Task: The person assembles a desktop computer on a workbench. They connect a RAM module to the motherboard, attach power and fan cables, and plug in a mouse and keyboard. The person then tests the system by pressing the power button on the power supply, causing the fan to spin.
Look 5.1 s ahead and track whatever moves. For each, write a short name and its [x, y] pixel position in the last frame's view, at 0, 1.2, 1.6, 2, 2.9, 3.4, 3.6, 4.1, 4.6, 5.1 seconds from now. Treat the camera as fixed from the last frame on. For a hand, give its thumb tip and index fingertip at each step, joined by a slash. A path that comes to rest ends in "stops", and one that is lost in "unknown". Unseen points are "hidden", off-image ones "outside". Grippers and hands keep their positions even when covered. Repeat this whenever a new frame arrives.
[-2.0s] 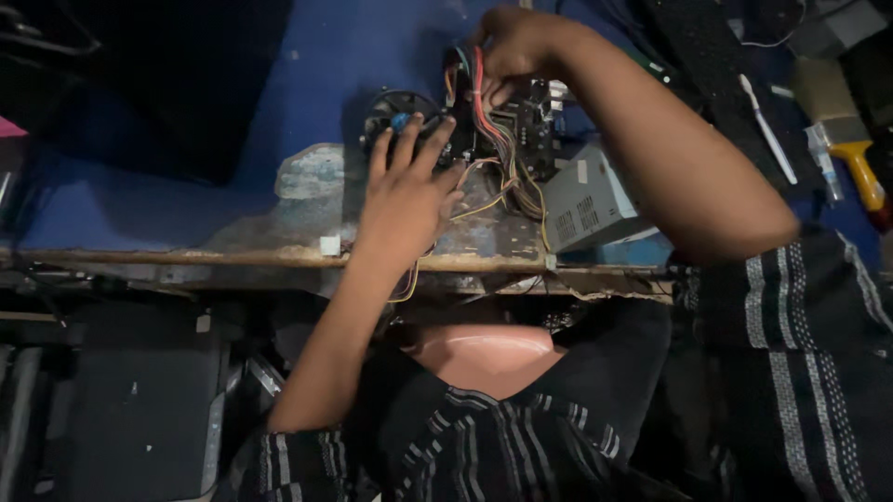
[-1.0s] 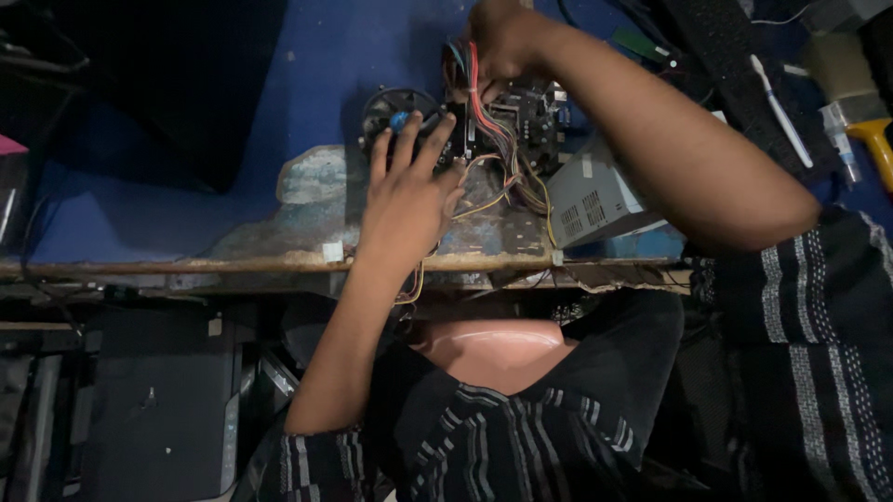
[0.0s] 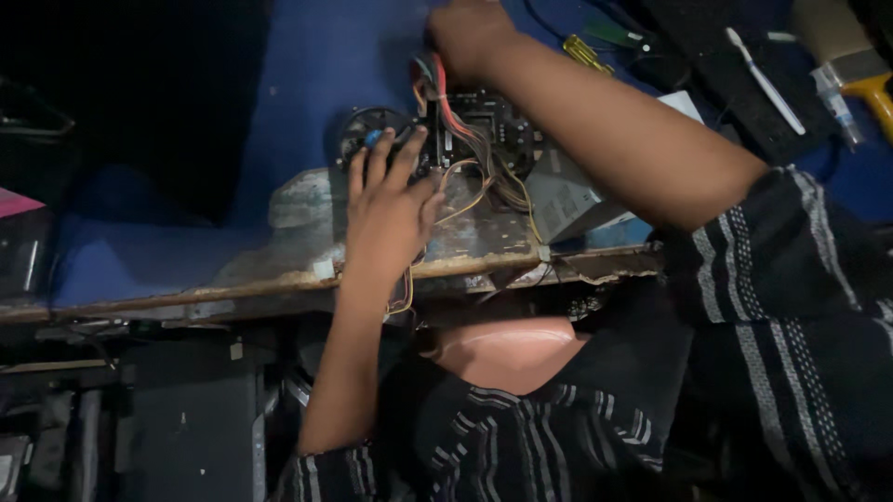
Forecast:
left hand: [439, 199]/[439, 179] [413, 144]/[399, 114] [412, 156]/[410, 114] [415, 147]/[417, 105] [421, 155]/[424, 106] [424, 152]/[421, 106] [417, 158]/[420, 102] [415, 155]/[422, 99] [416, 144]/[420, 96] [423, 176]/[428, 128]
right hand: [422, 72]/[441, 49] outside/[610, 34] outside/[604, 25] outside/[595, 25] [624, 14]/[592, 42] [620, 15]/[591, 28] [607, 19]/outside [606, 19]/[582, 62] [607, 22]/[589, 19] [627, 1]/[621, 12]

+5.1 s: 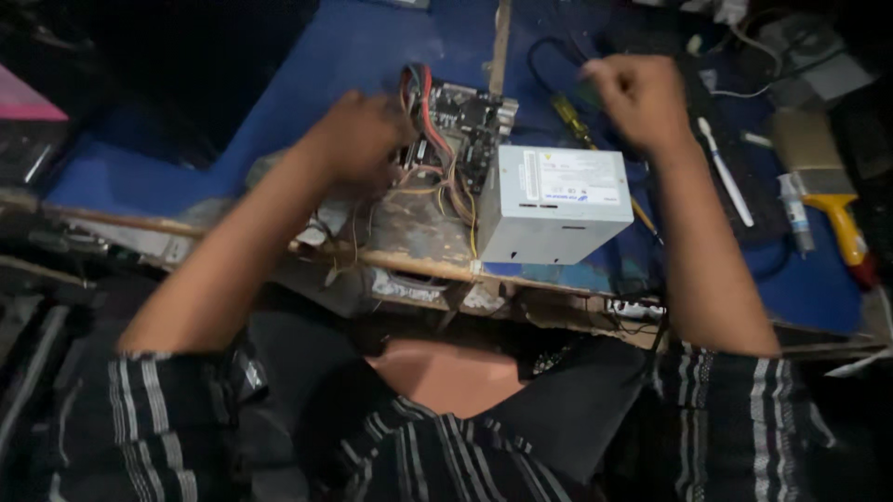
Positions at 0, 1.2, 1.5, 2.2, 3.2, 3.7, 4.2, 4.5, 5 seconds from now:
black power cord plug: hidden hidden hidden [642, 220] [603, 250] [596, 248] hidden hidden hidden
metal tweezers: hidden hidden hidden [630, 209] [630, 209] [630, 209] [586, 145] [566, 117] [518, 49]
left hand: [393, 178]/[408, 139] [407, 161]/[410, 147] [487, 202]/[471, 123] [529, 211]/[502, 141] [516, 205]/[503, 142] [514, 203]/[507, 144] [481, 190]/[478, 113] [303, 62]/[316, 38] [289, 58]/[293, 64]
right hand: [594, 68]/[594, 78] [491, 79]/[488, 64] unknown

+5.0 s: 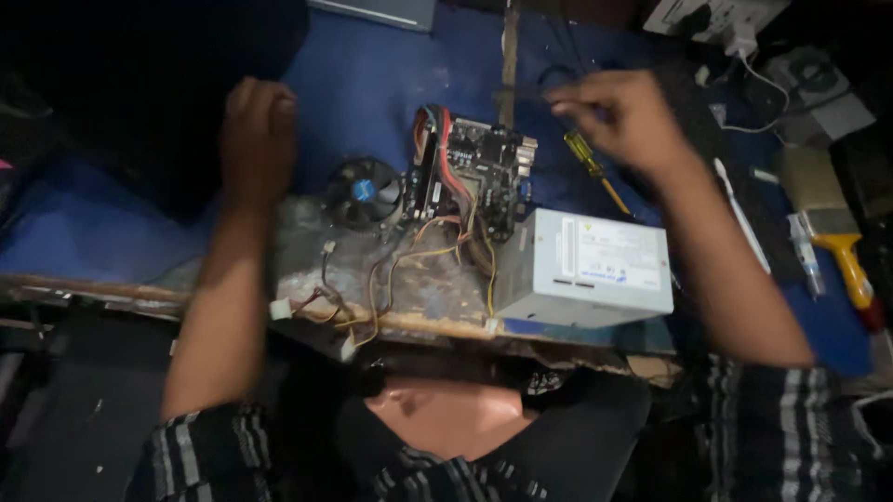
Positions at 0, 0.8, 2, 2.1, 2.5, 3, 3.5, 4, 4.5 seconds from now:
metal tweezers: [544, 98] [485, 108] [693, 131] [697, 134] [717, 146] [728, 153] [740, 160] [746, 155] [734, 153]
right hand: [568, 114]/[554, 103] [500, 126]/[487, 120] [725, 139]/[714, 139] [737, 139]/[723, 143] [784, 133]/[786, 119] [709, 130]/[735, 111] [704, 123]/[706, 108] [800, 154]/[729, 125] [781, 147]/[730, 122]

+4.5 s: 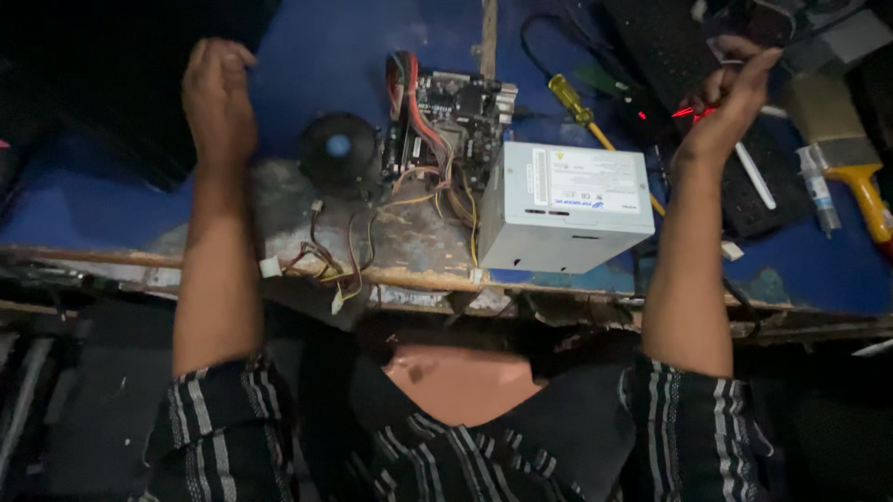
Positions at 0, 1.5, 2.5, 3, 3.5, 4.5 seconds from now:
left hand: [231, 34]/[246, 48] [231, 50]/[251, 55] [231, 51]/[249, 55] [235, 51]/[251, 57] [240, 55]/[254, 61] [235, 53]/[249, 67]
right hand: [775, 62]/[722, 46] [717, 53]/[680, 47] [676, 62]/[665, 52] [664, 66]/[652, 67] [654, 63]/[640, 81] [710, 59]/[656, 61]

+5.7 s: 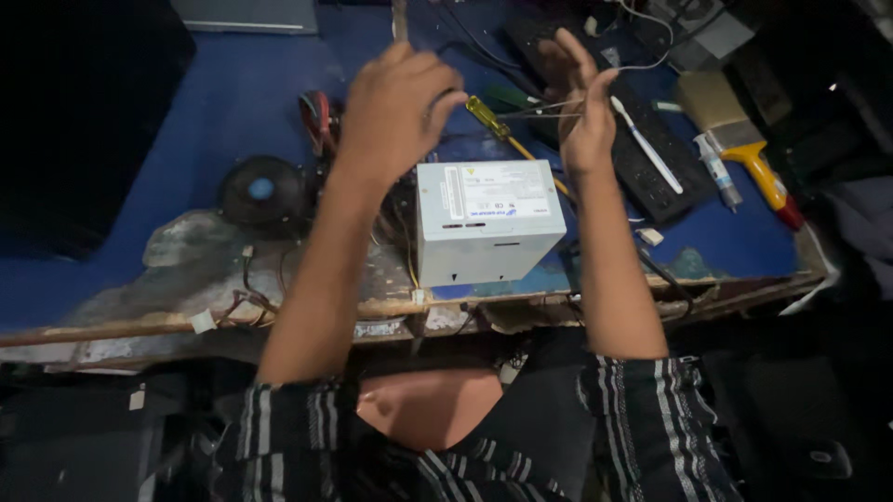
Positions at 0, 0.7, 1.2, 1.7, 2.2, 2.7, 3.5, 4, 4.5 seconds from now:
metal tweezers: [537, 110] [496, 100] [491, 109] [493, 105] [497, 105] [491, 111] [487, 119] hidden hidden
left hand: [463, 99]/[451, 89] [484, 120]/[469, 111] [483, 124]/[467, 120] [482, 129]/[473, 117] [485, 126]/[475, 114] [476, 132]/[471, 119] [487, 134]/[480, 116] [481, 131]/[487, 103] [473, 148]/[481, 129]
right hand: [616, 72]/[560, 35] [530, 54]/[455, 42] [526, 69]/[452, 58] [530, 67]/[452, 64] [540, 63]/[453, 63] [521, 78]/[452, 84] [499, 93]/[549, 20] [485, 91]/[520, 44] [480, 86]/[506, 46]

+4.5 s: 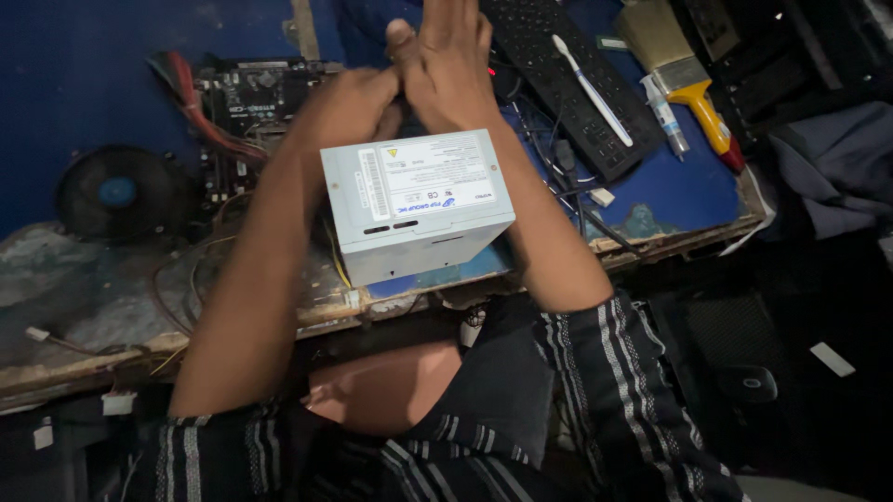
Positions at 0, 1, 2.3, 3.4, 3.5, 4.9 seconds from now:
left hand: [398, 110]/[405, 87] [407, 89]/[421, 69] [399, 91]/[398, 61] [388, 77]/[392, 52] [383, 75]/[388, 50] [377, 72]/[387, 54]
right hand: [396, 31]/outside [408, 14]/outside [417, 15]/outside [441, 9]/[362, 11] [451, 4]/[368, 15] outside/[362, 13]

